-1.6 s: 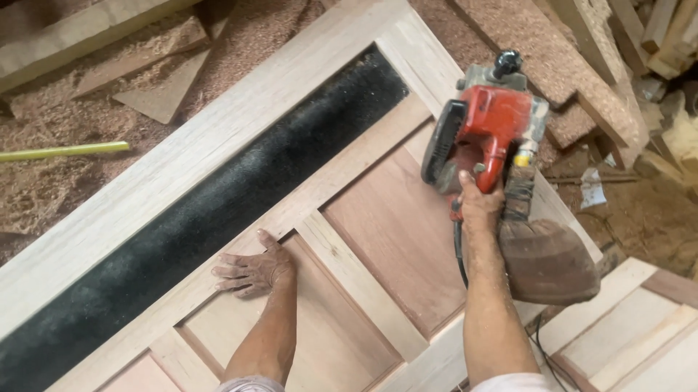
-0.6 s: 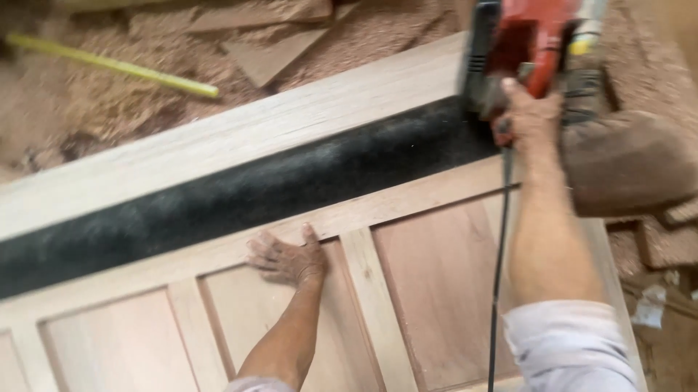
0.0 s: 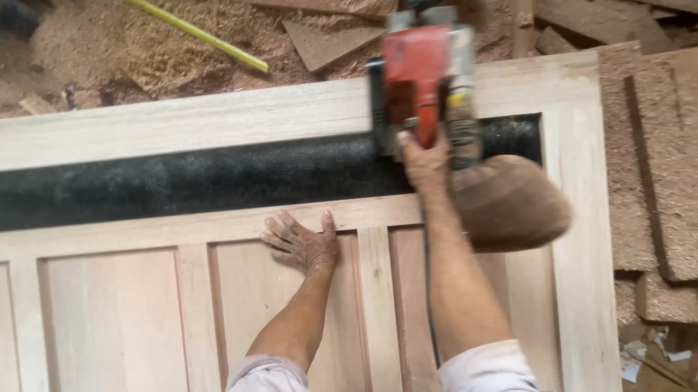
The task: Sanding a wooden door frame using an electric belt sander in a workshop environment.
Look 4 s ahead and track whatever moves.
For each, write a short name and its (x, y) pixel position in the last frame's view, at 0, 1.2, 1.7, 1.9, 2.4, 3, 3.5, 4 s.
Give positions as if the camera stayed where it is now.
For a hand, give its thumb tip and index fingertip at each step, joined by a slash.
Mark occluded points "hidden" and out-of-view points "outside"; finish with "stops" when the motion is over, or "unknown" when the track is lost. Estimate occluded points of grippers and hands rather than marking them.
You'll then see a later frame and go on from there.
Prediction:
red belt sander with dust bag: (423, 85) (511, 56) (636, 45) (610, 43) (439, 56) (285, 96) (418, 66) (614, 62)
left hand: (330, 216)/(280, 213) (326, 210)/(277, 211) (324, 211)/(277, 210) (325, 211)/(276, 210) (328, 216)/(279, 214) (312, 217)/(278, 212) (324, 211)/(277, 210) (325, 211)/(277, 210)
right hand: (401, 133)/(432, 121) (487, 100)/(501, 96) (588, 85)/(610, 83) (571, 90)/(588, 90) (415, 100)/(439, 90) (296, 145)/(301, 130) (411, 120)/(418, 110) (572, 98)/(589, 97)

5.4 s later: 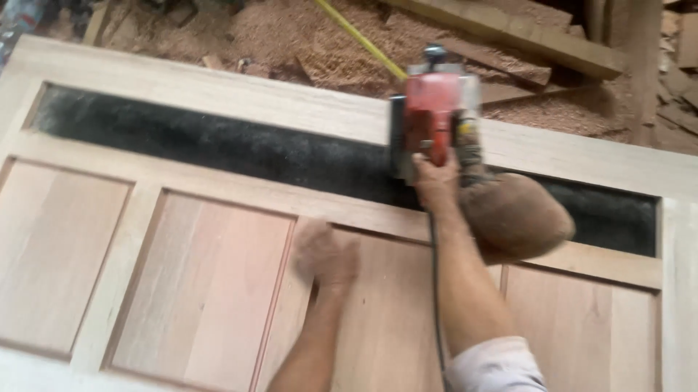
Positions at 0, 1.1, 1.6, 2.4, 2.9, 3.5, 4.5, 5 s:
red belt sander with dust bag: (434, 120) (538, 132) (648, 144) (463, 108) (296, 74) (257, 95) (643, 164) (535, 153)
left hand: (349, 241)/(318, 224) (341, 232)/(306, 217) (343, 236)/(310, 220) (336, 238)/(302, 218) (315, 263)/(282, 228) (308, 268)/(289, 225) (319, 263)/(291, 227) (327, 263)/(294, 224)
right hand: (416, 153)/(432, 146) (518, 166)/(528, 164) (642, 168)/(652, 175) (446, 137)/(465, 133) (285, 108)/(298, 103) (258, 135)/(267, 129) (611, 186)/(618, 191) unknown

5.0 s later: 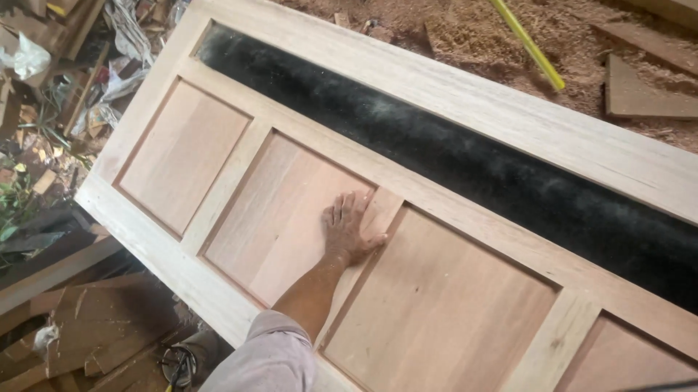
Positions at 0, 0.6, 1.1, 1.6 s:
red belt sander with dust bag: outside (554, 151) (368, 56) (265, 18)
left hand: (388, 243)/(367, 195) (360, 240)/(352, 201) (207, 175)/(189, 161) (209, 177)/(189, 161)

